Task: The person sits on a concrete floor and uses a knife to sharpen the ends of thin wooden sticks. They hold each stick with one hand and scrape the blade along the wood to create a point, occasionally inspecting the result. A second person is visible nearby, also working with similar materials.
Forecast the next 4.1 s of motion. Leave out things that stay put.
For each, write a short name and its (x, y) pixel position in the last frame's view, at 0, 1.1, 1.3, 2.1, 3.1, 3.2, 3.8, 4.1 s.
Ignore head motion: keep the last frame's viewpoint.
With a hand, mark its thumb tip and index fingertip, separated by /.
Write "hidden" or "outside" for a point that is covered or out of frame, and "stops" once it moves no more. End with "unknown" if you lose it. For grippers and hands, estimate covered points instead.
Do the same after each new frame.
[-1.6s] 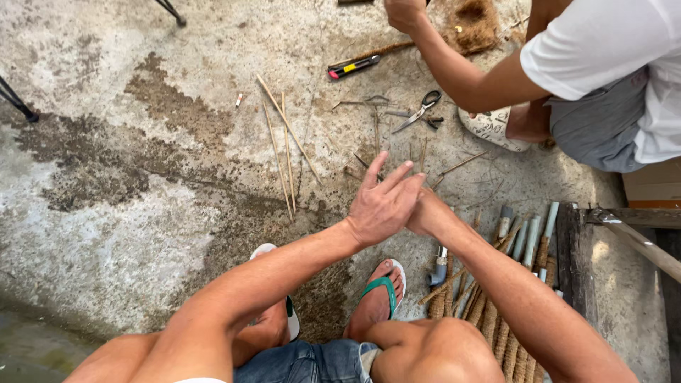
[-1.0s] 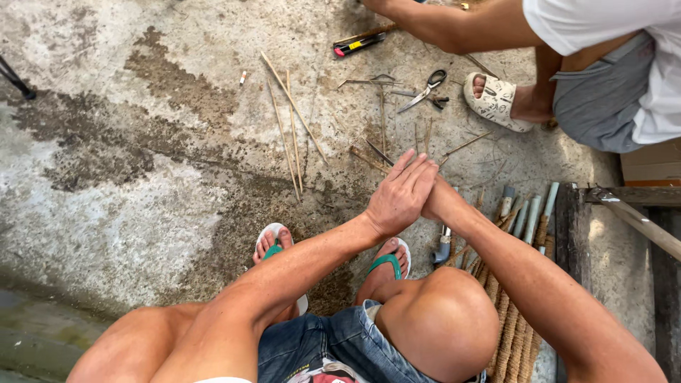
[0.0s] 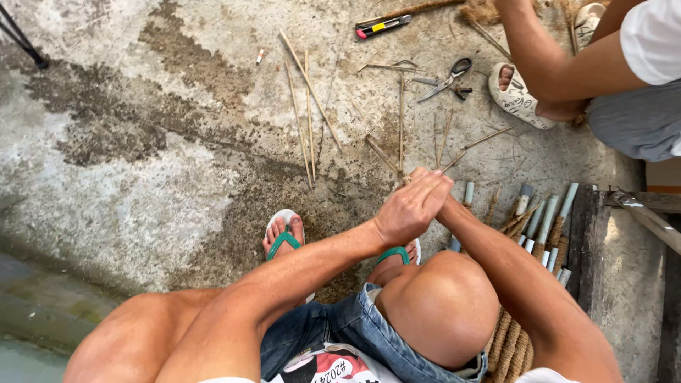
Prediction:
black-handled knife: hidden hidden hidden hidden (394, 96) (420, 77) (416, 103) (433, 110)
flat bamboo stick: (392, 165) (397, 163) (398, 159) (405, 151) (405, 166) (434, 195) (382, 136) (358, 131)
long thin bamboo strip: hidden hidden hidden hidden hidden hidden (388, 125) (403, 131)
left hand: (435, 204)/(448, 181) (436, 196)/(449, 171) (434, 192)/(450, 168) (439, 190)/(460, 170) (404, 142)/(410, 157) (440, 179)/(440, 197) (383, 133)/(384, 138) (361, 127)/(364, 129)
right hand: (403, 192)/(407, 191) (376, 159)/(384, 162) (376, 157)/(382, 163) (374, 140)/(376, 142) (413, 105)/(413, 110) (420, 100)/(422, 107) (393, 113)/(388, 113) (408, 115)/(401, 109)

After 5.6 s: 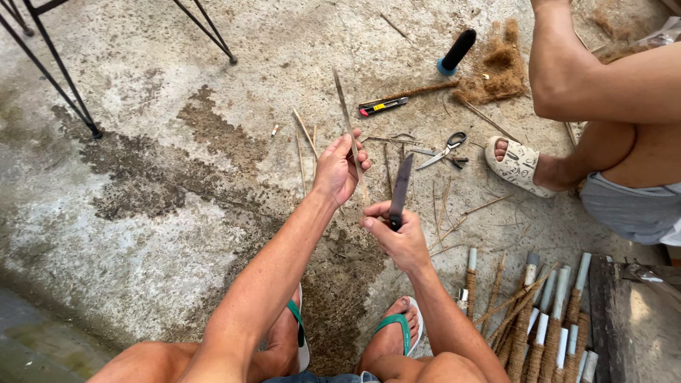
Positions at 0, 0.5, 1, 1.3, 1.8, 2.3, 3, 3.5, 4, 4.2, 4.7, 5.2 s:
black-handled knife: (400, 195) (455, 144) (441, 146) (428, 138) (412, 140) (407, 138) (407, 141) (410, 140) (420, 167) (401, 175) (410, 168) (463, 157)
flat bamboo stick: (350, 136) (401, 166) (410, 159) (406, 154) (406, 159) (407, 163) (410, 167) (401, 169) (394, 173) (395, 195) (397, 203) (413, 159)
short bamboo stick: hidden hidden hidden hidden hidden hidden hidden hidden hidden (377, 197) (372, 192) (347, 138)
left hand: (345, 133)/(359, 131) (382, 176)/(388, 164) (407, 169)/(413, 155) (404, 163)/(407, 151) (402, 165)/(406, 153) (404, 167)/(407, 154) (407, 172)/(411, 160) (388, 166)/(392, 136) (521, 59)/(567, 15) (440, 100)/(451, 62) (375, 205)/(378, 182) (387, 172)/(402, 166)
right hand: (367, 221)/(367, 212) (418, 162)/(418, 150) (415, 163)/(412, 148) (424, 170)/(423, 155) (417, 168)/(413, 162) (413, 171)/(414, 170) (413, 175)/(420, 176) (427, 180)/(429, 183) (423, 181)/(423, 185) (411, 197)/(411, 201) (410, 201)/(420, 206) (442, 179)/(438, 186)

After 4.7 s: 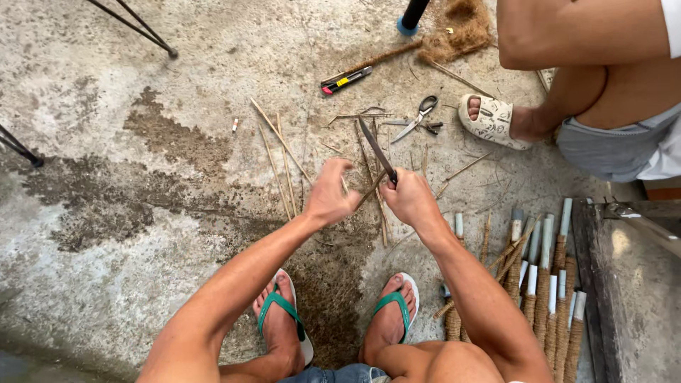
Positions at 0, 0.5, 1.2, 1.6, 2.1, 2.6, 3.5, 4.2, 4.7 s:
black-handled knife: (378, 152) (424, 134) (360, 169) (363, 190) (402, 191) (391, 126) (344, 99) (297, 59) (309, 8)
flat bamboo stick: (370, 189) (379, 143) (329, 129) (322, 136) (351, 132) (373, 163) (357, 161) (321, 145) (308, 127)
short bamboo stick: (344, 183) (308, 136) (325, 92) hidden hidden hidden (394, 227) stops
left hand: (349, 196)/(349, 171) (355, 160)/(369, 151) (320, 108)/(337, 120) (324, 133)/(336, 146) (351, 137)/(354, 143) (375, 172)/(373, 166) (345, 136)/(356, 144) (313, 112)/(320, 107) (306, 92)/(314, 83)
right hand: (383, 185)/(394, 189) (408, 161)/(405, 168) (353, 180)/(352, 189) (351, 195)/(352, 211) (388, 192)/(400, 193) (376, 144)/(380, 144) (351, 131)/(347, 125) (304, 103)/(304, 95) (306, 69)/(302, 67)

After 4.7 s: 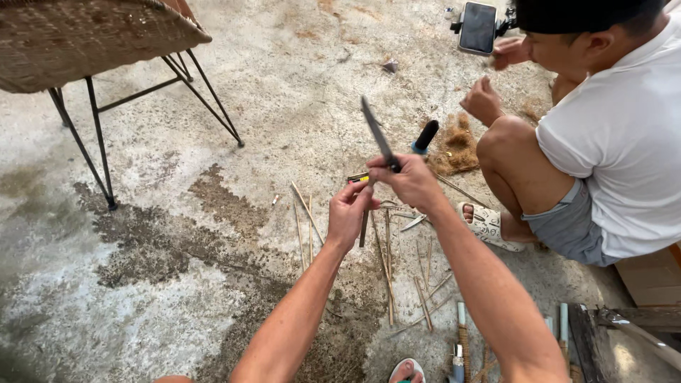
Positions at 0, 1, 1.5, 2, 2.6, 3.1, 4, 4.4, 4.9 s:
black-handled knife: (381, 138) (418, 137) (422, 111) (427, 95) (367, 103) (353, 167) (371, 185) hidden hidden
flat bamboo stick: (366, 213) (390, 216) (397, 223) (399, 219) (394, 210) (359, 188) (387, 217) hidden hidden
left hand: (369, 188)/(373, 183) (386, 188)/(397, 186) (387, 186)/(396, 185) (383, 180)/(395, 181) (375, 177)/(383, 167) (378, 183)/(385, 179) (382, 187)/(384, 193) (387, 208)/(385, 202) (388, 213)/(392, 203)
right hand: (373, 173)/(369, 172) (403, 181)/(398, 171) (418, 130)/(404, 109) (424, 110)/(400, 86) (366, 133)/(356, 129) (344, 218)/(334, 245) (361, 77)/(385, 17) (352, 59)/(392, 8) (356, 66)/(401, 7)

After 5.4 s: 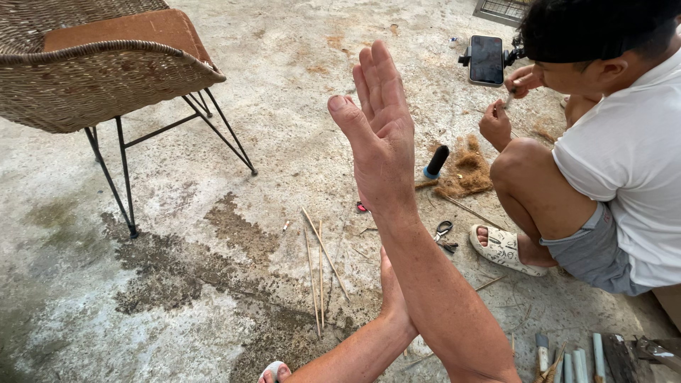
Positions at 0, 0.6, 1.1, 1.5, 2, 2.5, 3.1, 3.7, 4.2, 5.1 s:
black-handled knife: hidden hidden (385, 221) (383, 226) (378, 225) (374, 221) (366, 203) (379, 167) (371, 167) (377, 163)
flat bamboo stick: hidden hidden hidden (410, 266) (405, 265) (408, 269) (402, 267) (379, 239) (375, 231) (375, 244)
left hand: (397, 243)/(398, 238) (397, 239)/(407, 233) (415, 239)/(415, 244) (403, 235)/(401, 243) (393, 234)/(394, 241) (393, 231)/(391, 238) (388, 225)/(384, 210) (360, 209)/(375, 199) (370, 209)/(377, 192) (360, 207)/(371, 200)
right hand: (336, 107)/(377, 45) (328, 110)/(368, 45) (347, 106)/(392, 38) (326, 162)/(319, 148) (340, 124)/(359, 73) (375, 100)/(379, 80) (362, 204)/(362, 212) (379, 194)/(379, 191) (373, 202)/(367, 193) (386, 187)/(379, 153)

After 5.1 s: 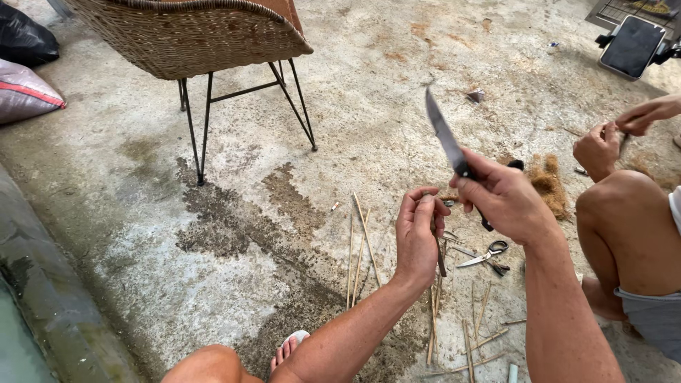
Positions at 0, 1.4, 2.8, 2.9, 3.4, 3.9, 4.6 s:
black-handled knife: (455, 157) (466, 144) (467, 157) (466, 159) (458, 166) (480, 158) (492, 151)
flat bamboo stick: (436, 239) (438, 237) (445, 196) (448, 197) (456, 203) (455, 236) (449, 226)
left hand: (429, 199)/(441, 194) (437, 199)/(449, 192) (434, 199)/(446, 181) (444, 201)/(454, 185) (460, 211)/(461, 192) (456, 211)/(465, 212) (456, 213)/(460, 203)
right hand: (461, 184)/(459, 148) (463, 174)/(462, 164) (462, 194)/(456, 186) (461, 199)/(456, 188) (461, 205)/(456, 196) (478, 203)/(470, 196) (490, 196)/(486, 195)

